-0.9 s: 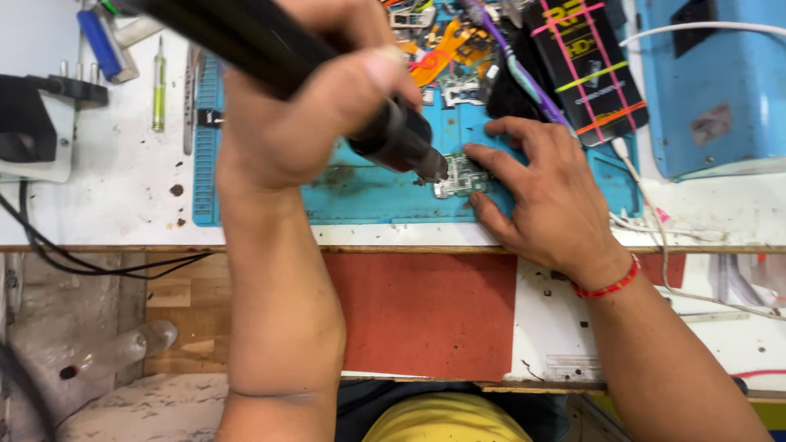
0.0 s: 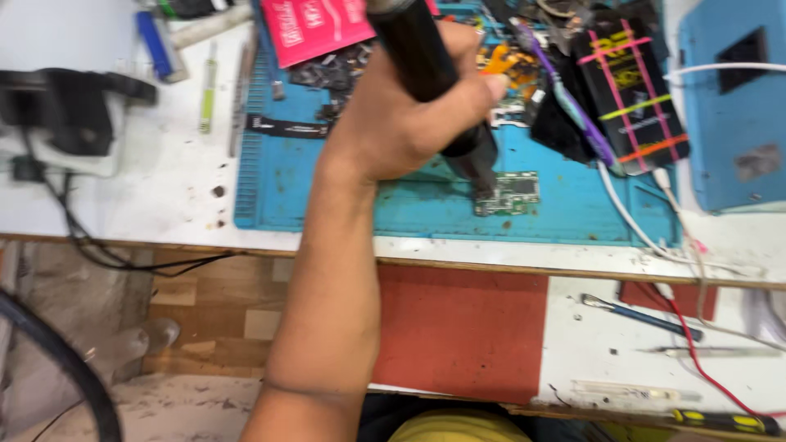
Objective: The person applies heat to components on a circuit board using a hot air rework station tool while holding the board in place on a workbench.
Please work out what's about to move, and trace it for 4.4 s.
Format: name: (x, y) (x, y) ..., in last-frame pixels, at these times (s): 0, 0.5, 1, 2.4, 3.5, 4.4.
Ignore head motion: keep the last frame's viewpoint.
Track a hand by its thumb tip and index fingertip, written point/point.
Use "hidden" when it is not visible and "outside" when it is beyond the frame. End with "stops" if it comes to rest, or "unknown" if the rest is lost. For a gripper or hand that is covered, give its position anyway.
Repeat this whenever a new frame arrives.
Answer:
black hot air gun with hose: (430, 76) (424, 72) (395, 104) (349, 191) (348, 206) (349, 201)
left hand: (505, 78)/(459, 97) (495, 86)/(460, 108) (434, 87)/(430, 117) (386, 187)/(407, 160) (386, 192)/(402, 171) (393, 187)/(409, 175)
right hand: (549, 240)/(572, 194) (536, 248)/(556, 191) (516, 220)/(525, 167) (523, 216)/(522, 162) (540, 203)/(533, 159) (542, 197)/(543, 159)

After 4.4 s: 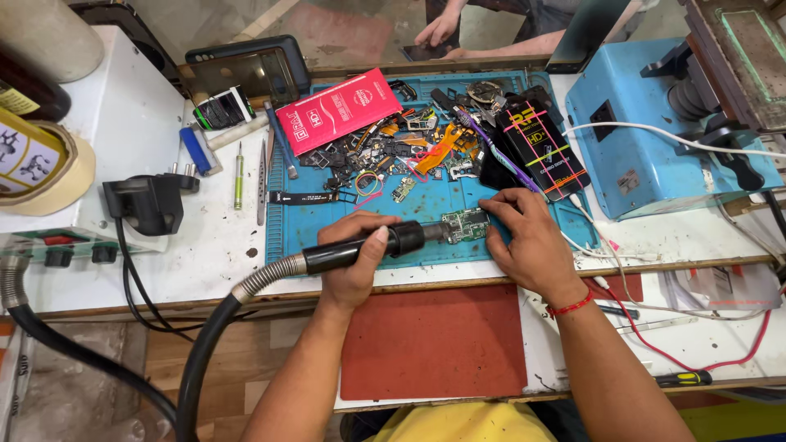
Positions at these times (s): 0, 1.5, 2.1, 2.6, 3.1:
black hot air gun with hose: (356, 250) (369, 254) (373, 239) (364, 229) (442, 308)
left hand: (387, 235)/(396, 226) (391, 234)/(394, 221) (407, 243)/(403, 211) (393, 223)/(386, 194) (476, 282)/(459, 259)
right hand: (489, 229)/(484, 203) (487, 224)/(478, 198) (483, 227)/(477, 199) (483, 225)/(476, 199) (466, 280)/(458, 245)

